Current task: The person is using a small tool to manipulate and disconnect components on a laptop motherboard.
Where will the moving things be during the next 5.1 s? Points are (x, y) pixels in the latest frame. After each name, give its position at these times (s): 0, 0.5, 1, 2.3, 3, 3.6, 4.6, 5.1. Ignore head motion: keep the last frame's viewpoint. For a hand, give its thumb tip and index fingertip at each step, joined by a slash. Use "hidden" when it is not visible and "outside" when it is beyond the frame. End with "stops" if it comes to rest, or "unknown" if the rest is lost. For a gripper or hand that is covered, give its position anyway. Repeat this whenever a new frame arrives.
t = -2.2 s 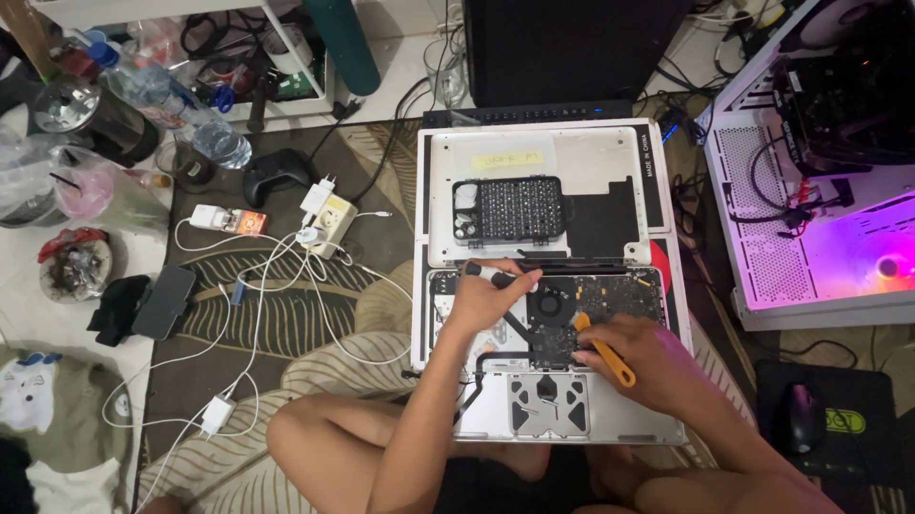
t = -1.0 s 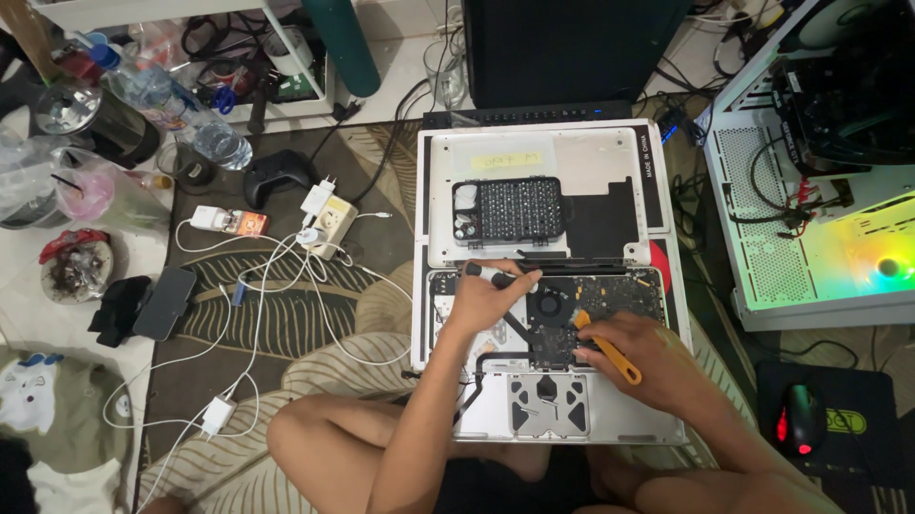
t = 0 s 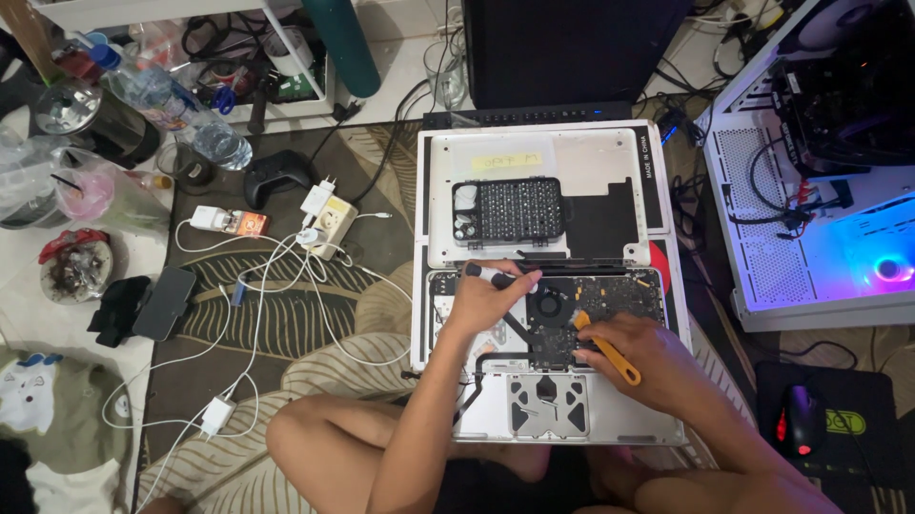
small orange-handled brush: (608, 350) (608, 350) (607, 350) (608, 349) (607, 349) (608, 349) (608, 342) (594, 328)

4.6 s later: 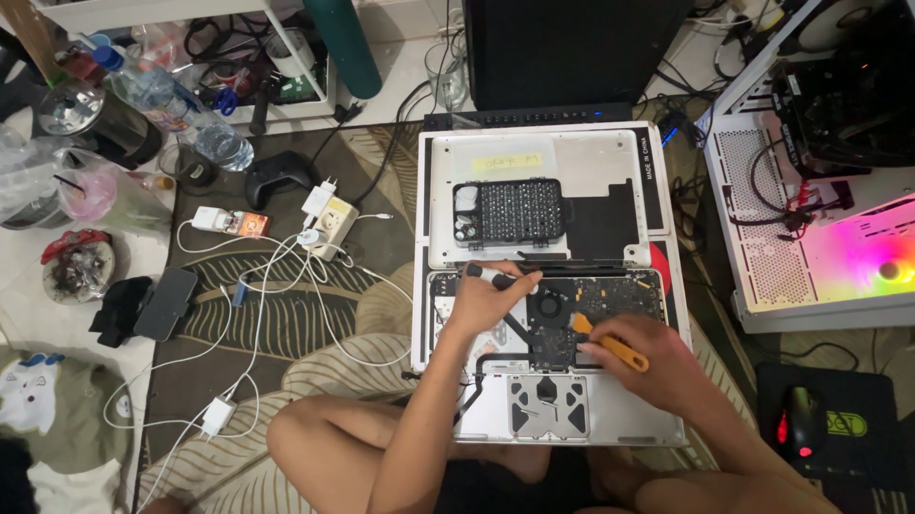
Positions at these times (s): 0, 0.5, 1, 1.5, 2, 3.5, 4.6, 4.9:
small orange-handled brush: (609, 344) (595, 330) (589, 326) (588, 328) (586, 331) (585, 332) (599, 332) (599, 335)
left hand: (537, 277)/(523, 293) (538, 279)/(524, 293) (537, 278)/(524, 294) (535, 278)/(522, 298) (537, 280)/(523, 295) (535, 278)/(522, 298) (542, 289)/(532, 279) (541, 288)/(534, 273)
right hand: (588, 353)/(587, 341) (592, 352)/(586, 332) (596, 349)/(585, 332) (596, 345)/(584, 332) (592, 351)/(578, 334) (591, 352)/(579, 333) (608, 334)/(595, 338) (608, 336)/(597, 340)

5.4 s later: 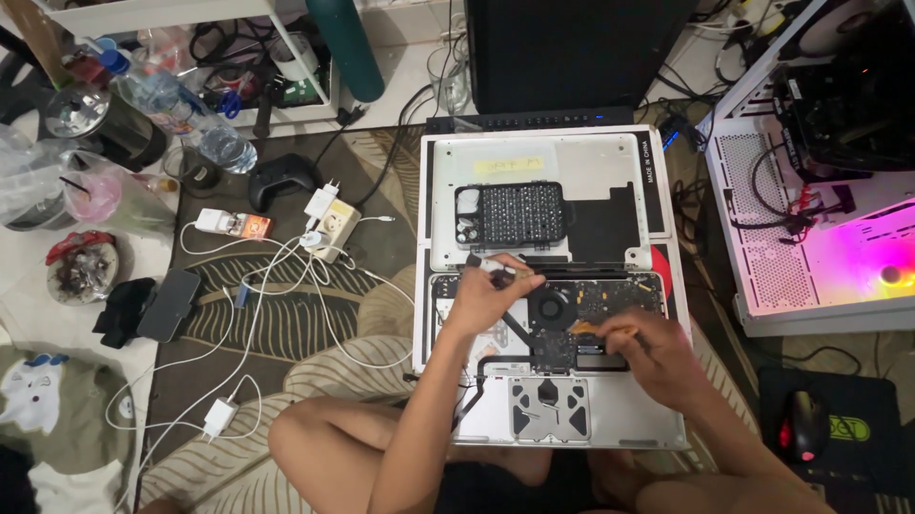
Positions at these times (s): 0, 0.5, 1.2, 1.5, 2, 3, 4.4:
small orange-handled brush: (603, 330) (596, 329) (614, 323) (626, 325) (620, 331) (620, 319) (617, 316)
silver and black precision screwdriver: (496, 270) (501, 266) (530, 229) (528, 236) (515, 265) (513, 274) (505, 283)
left hand: (539, 287)/(531, 279) (533, 275)/(527, 278) (546, 245)/(548, 259) (559, 254)/(558, 257) (543, 280)/(533, 291) (539, 293)/(531, 272) (537, 293)/(534, 279)
right hand: (608, 334)/(600, 337) (601, 327)/(595, 335) (642, 320)/(624, 327) (638, 332)/(626, 326) (632, 335)/(620, 333) (625, 326)/(618, 322) (620, 322)/(612, 318)

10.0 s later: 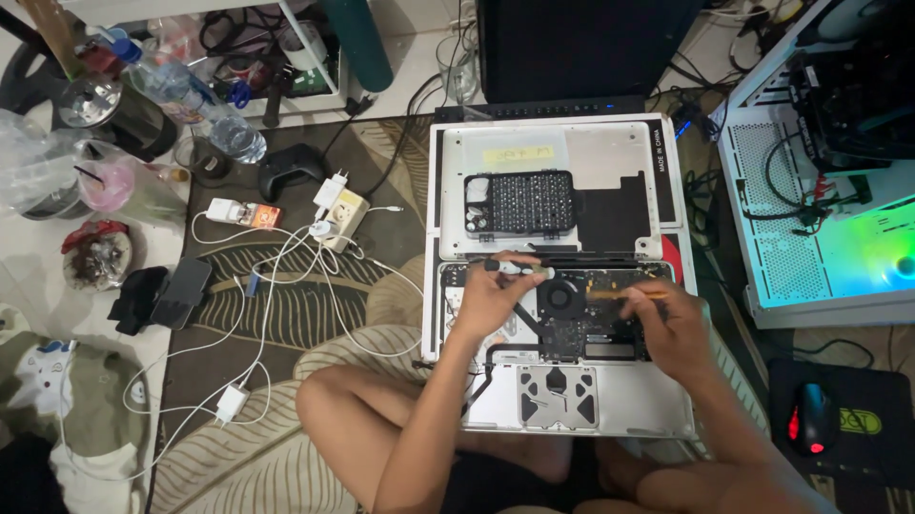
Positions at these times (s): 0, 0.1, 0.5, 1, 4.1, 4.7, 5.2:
silver and black precision screwdriver: (516, 268) (516, 266) (515, 263) (515, 264) hidden (456, 353) (495, 229)

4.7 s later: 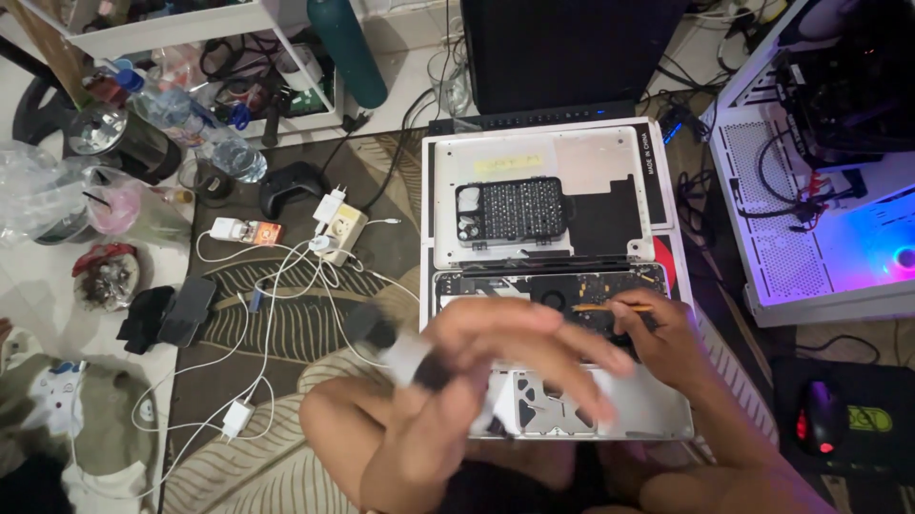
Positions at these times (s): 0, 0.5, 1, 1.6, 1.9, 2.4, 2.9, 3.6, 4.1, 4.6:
silver and black precision screwdriver: (419, 363) (480, 241) (486, 253) (488, 266) (493, 272) (506, 283) stops
left hand: (474, 375)/(553, 321) (508, 257)/(519, 238) (510, 262)/(519, 251) (516, 279)/(516, 260) (524, 282)/(522, 265) (537, 293)/(537, 279) stops
right hand: (620, 313)/(613, 307) (613, 308)/(608, 318) (614, 306)/(609, 315) (613, 305)/(607, 309) (616, 303)/(609, 313) (620, 300)/(614, 310) (619, 295)/(617, 308) (610, 303)/(609, 309) (612, 305)/(612, 315) (608, 297)/(601, 295)

